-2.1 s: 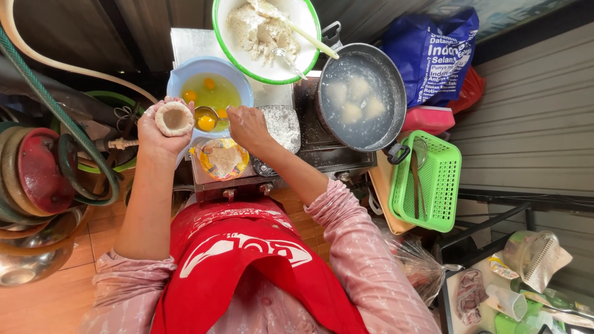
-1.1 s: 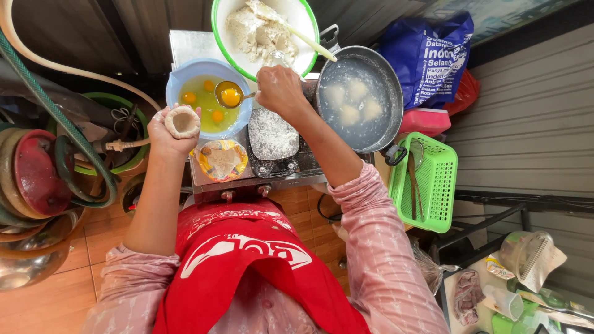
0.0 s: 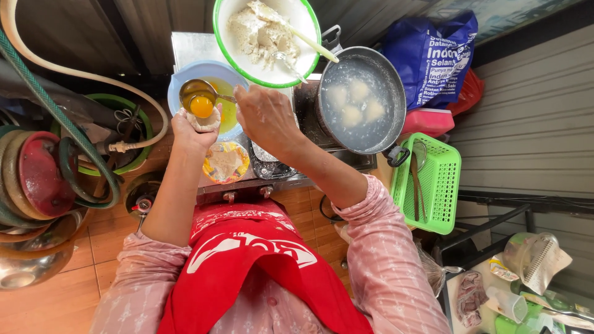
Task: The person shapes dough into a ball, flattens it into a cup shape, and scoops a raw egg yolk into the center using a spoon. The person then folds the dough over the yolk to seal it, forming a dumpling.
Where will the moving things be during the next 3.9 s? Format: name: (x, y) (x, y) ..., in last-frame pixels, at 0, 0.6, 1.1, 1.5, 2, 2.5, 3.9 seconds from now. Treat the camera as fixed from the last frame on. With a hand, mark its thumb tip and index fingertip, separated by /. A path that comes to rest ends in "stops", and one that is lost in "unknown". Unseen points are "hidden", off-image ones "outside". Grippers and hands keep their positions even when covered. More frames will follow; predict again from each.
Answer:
white dough dumpling: (202, 120) (197, 115) (193, 113) (180, 117) (196, 120) (216, 126) (228, 131)
small metal ladle: (212, 95) (205, 88) (205, 92) (228, 86) (223, 105) (210, 115) (210, 115)
raw egg yolk: (201, 107) (196, 112) (192, 111) (179, 116) (196, 119) (216, 126) (227, 133)
left hand: (187, 107)/(200, 102) (179, 102)/(194, 95) (179, 98)/(192, 93) (166, 106)/(176, 101) (183, 107)/(194, 101) (206, 110)/(216, 105) (224, 109)/(234, 111)
right hand: (245, 106)/(243, 100) (247, 111)/(245, 104) (242, 116)/(245, 114) (258, 105)/(254, 106) (245, 121)/(247, 113) (238, 145)/(220, 99) (236, 130)/(231, 120)

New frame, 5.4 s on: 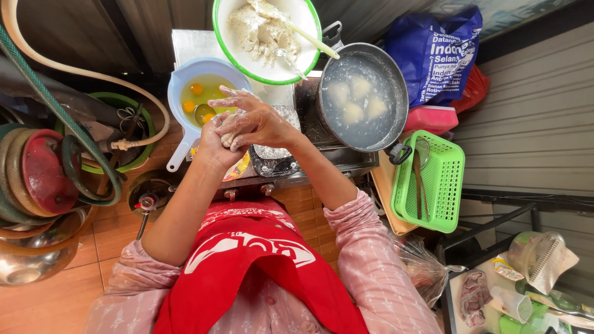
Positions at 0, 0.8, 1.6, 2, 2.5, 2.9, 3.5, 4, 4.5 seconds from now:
white dough dumpling: (229, 135) (243, 132) (279, 129) (291, 125) (303, 121) (310, 116) (321, 109) (335, 112) (357, 97)
left hand: (233, 111)/(220, 128) (243, 113)/(247, 116) (270, 113)/(284, 113) (281, 109)/(296, 109) (294, 106)/(306, 108) (302, 103)/(307, 104) (316, 97)/(310, 99) (331, 95)/(335, 93) (321, 90)/(354, 95)
right hand: (227, 146)/(217, 133) (247, 138)/(242, 129) (297, 130)/(292, 112) (310, 127)/(305, 107) (314, 123)/(312, 108) (314, 127)/(310, 109) (319, 125)/(317, 119) (338, 135)/(320, 90) (360, 112)/(342, 94)

